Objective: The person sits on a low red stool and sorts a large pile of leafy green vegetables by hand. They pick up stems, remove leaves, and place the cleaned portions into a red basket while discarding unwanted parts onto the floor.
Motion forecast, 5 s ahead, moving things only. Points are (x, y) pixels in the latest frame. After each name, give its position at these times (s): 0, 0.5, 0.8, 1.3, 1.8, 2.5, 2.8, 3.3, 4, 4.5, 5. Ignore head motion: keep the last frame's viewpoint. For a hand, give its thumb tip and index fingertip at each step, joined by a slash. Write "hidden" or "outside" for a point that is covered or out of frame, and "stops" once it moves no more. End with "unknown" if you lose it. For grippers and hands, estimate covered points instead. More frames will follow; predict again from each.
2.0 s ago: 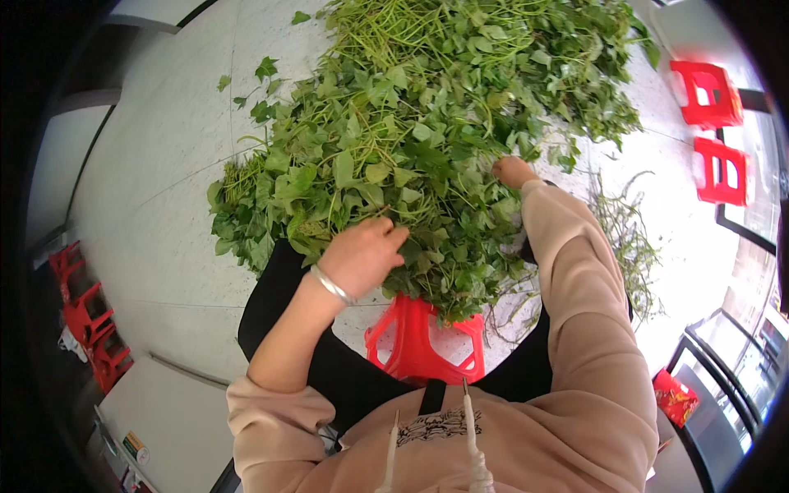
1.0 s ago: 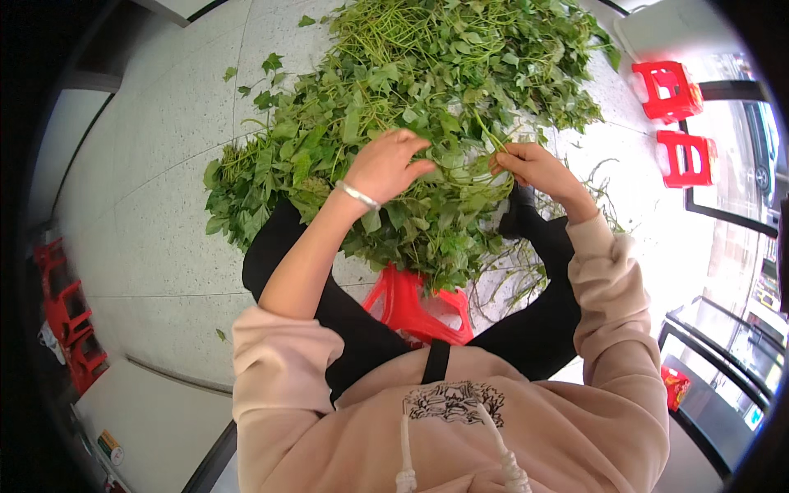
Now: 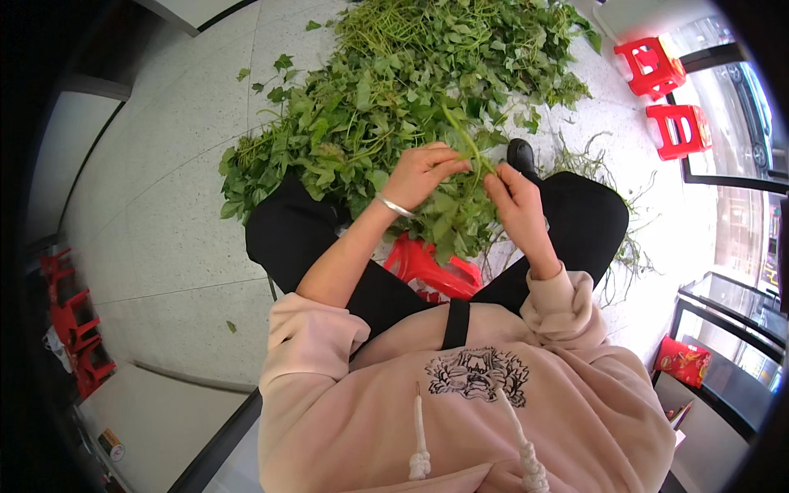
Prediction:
leafy green vine: (473, 148) (474, 161) (479, 148) (463, 164) (474, 151) (467, 160) (469, 162) (468, 143) (510, 164) (497, 174) (476, 165)
left hand: (458, 170)/(460, 167) (468, 171)/(466, 166) (395, 120)/(386, 123) (460, 181)/(460, 174) (455, 155)/(455, 156) (463, 165)/(465, 168) (455, 160)/(448, 164) (455, 167)/(451, 168) (414, 123)/(397, 106) (486, 188)/(481, 176) (468, 180)/(461, 191)
right hand: (486, 183)/(491, 188) (473, 189)/(482, 182) (487, 184)/(490, 183) (475, 185)/(479, 180) (482, 168)/(475, 161) (472, 170)/(474, 168) (480, 171)/(481, 172) (480, 138)/(474, 144) (517, 141)/(508, 143) (502, 147)/(492, 152) (476, 160)/(470, 162)

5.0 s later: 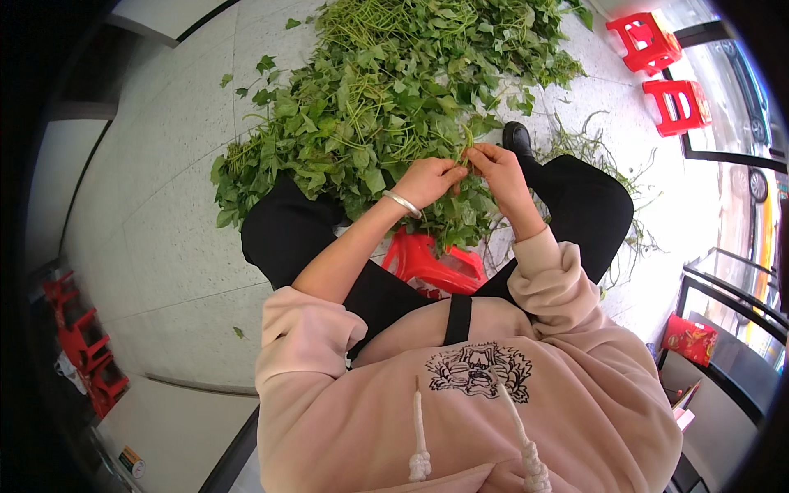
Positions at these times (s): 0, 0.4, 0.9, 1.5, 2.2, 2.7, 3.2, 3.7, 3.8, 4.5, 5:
leafy green vine: (469, 158) (471, 166) (453, 152) (462, 164) (449, 168) (458, 186) (447, 161) (614, 159) hidden hidden hidden
left hand: (462, 174)/(455, 185) (397, 117)/(400, 117) (446, 146)/(439, 147) (392, 127)/(393, 108) (434, 161)/(435, 160) (420, 150)/(414, 147) (437, 162)/(435, 152) (384, 129)/(381, 119) (390, 132)/(388, 124) (350, 109)/(349, 97) (368, 106)/(370, 100)
right hand: (468, 153)/(463, 155) (470, 160)/(461, 165) (455, 160)/(455, 151) (465, 159)/(458, 160) (454, 168)/(457, 164) (461, 186)/(455, 179) (455, 162)/(452, 159) (623, 157)/(622, 155) (606, 139)/(607, 138) (367, 31)/(368, 32) outside

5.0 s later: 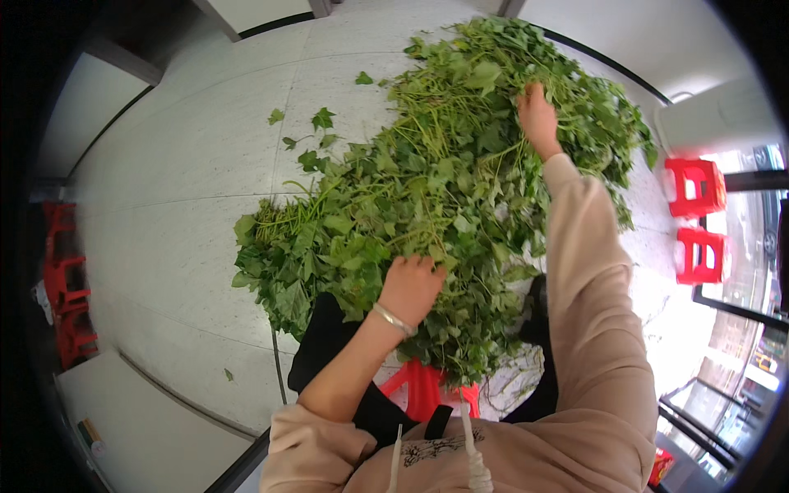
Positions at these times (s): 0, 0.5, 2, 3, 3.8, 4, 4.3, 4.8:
long leafy green vine: (512, 96) (710, 177) (514, 258) (498, 257) (504, 231) (497, 234) (482, 231) (511, 219)
bunch of leafy stalks: hidden hidden hidden hidden (486, 265) (468, 255) (444, 240) (460, 258)
left hand: (431, 285)/(435, 276) (434, 263)/(427, 255) (451, 246)/(453, 241) (482, 264)/(485, 254) (505, 263)/(507, 250) (488, 252)/(486, 255) (454, 235)/(456, 227) (477, 251)/(470, 243)
right hand: (518, 96)/(528, 93) (695, 260)/(694, 243) (556, 274)/(556, 268) (524, 286)/(523, 280) (508, 284)/(513, 272) (510, 282)/(512, 272) (514, 286)/(515, 274) (528, 278)/(521, 270)

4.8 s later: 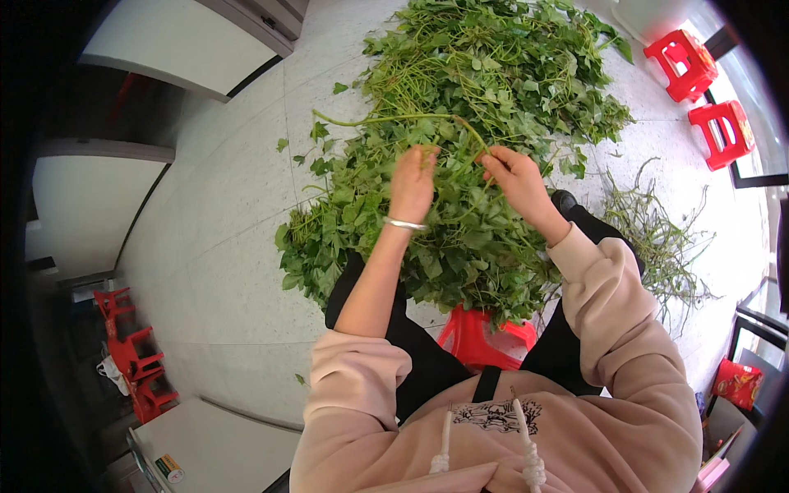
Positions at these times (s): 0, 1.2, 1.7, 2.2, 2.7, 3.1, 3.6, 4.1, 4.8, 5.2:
long leafy green vine: (444, 117) (475, 114) (419, 125) (431, 113) (443, 140) (453, 155) (436, 161) (438, 163) (413, 125) (461, 116)
bunch of leafy stalks: (422, 166) (403, 189) (441, 187) (407, 176) (448, 172) (423, 182) (427, 186) (415, 185) (422, 174) (371, 181)
left hand: (430, 154)/(429, 154) (426, 160)/(429, 171) (461, 167)/(462, 169) (415, 148)/(420, 153) (465, 165)/(463, 168) (445, 170)/(446, 176) (448, 169)/(456, 174) (439, 169)/(439, 186) (446, 159)/(451, 156) (394, 172)/(385, 164)
right hand: (483, 160)/(481, 159) (511, 145)/(517, 143) (472, 149)/(470, 145) (490, 153)/(490, 156) (479, 156)/(482, 151) (491, 156)/(494, 150) (476, 167)/(479, 163) (485, 166)/(485, 161) (478, 162)/(477, 171) (515, 151)/(514, 165)

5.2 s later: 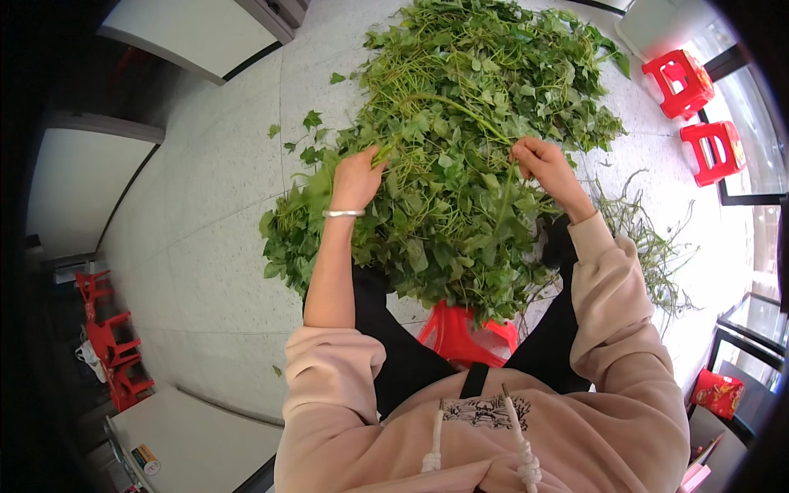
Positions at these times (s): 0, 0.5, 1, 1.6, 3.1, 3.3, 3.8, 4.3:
long leafy green vine: (462, 110) (444, 114) (443, 134) (424, 128) (462, 138) (473, 159) (433, 143) (367, 119)
bunch of leafy stalks: (367, 166) (376, 192) hidden hidden hidden hidden hidden hidden
left hand: (390, 160)/(381, 152) (456, 166)/(451, 151) (423, 151)/(425, 155) (432, 151)/(430, 152) (458, 177)/(458, 171) (394, 162)/(404, 157) (450, 154)/(458, 153) (445, 140)/(442, 143)
right hand: (513, 148)/(511, 161) (480, 164)/(468, 152) (495, 158)/(499, 151) (471, 155)/(472, 154) (483, 173)/(474, 180) (492, 183)/(488, 189) (469, 170)/(453, 173) (477, 163)/(468, 161)

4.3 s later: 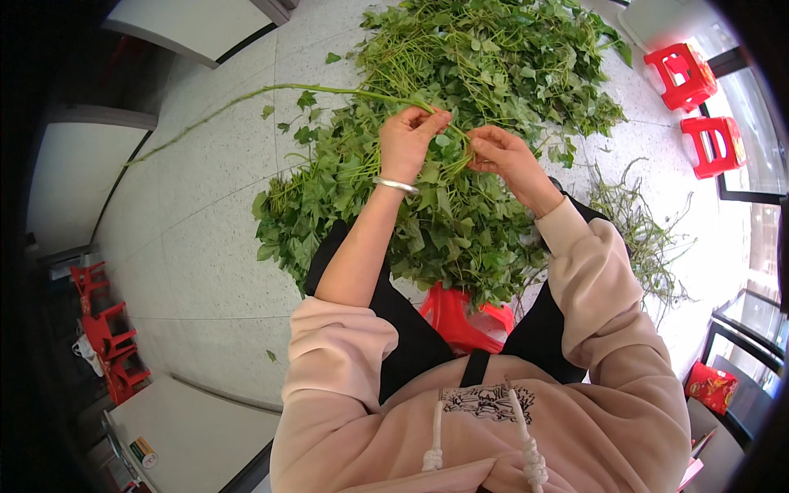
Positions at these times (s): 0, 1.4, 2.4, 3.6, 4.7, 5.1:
long leafy green vine: (364, 94) (352, 100) (614, 206) hidden hidden hidden
leafy vine with brownish stem: hidden hidden hidden (464, 76) (487, 163) (443, 169)
small bunch of leafy stalks: hidden hidden hidden hidden (414, 267) (445, 224)
left hand: (444, 115)/(441, 119) (433, 132)/(436, 132) (437, 210)/(432, 191) (416, 110)/(370, 79) (418, 223)/(420, 239) (444, 191)/(449, 179)
right hand: (478, 139)/(468, 138) (483, 226)/(478, 222) (611, 187)/(617, 177) (497, 64)/(493, 58) (532, 162)/(525, 152) (494, 181)/(486, 170)

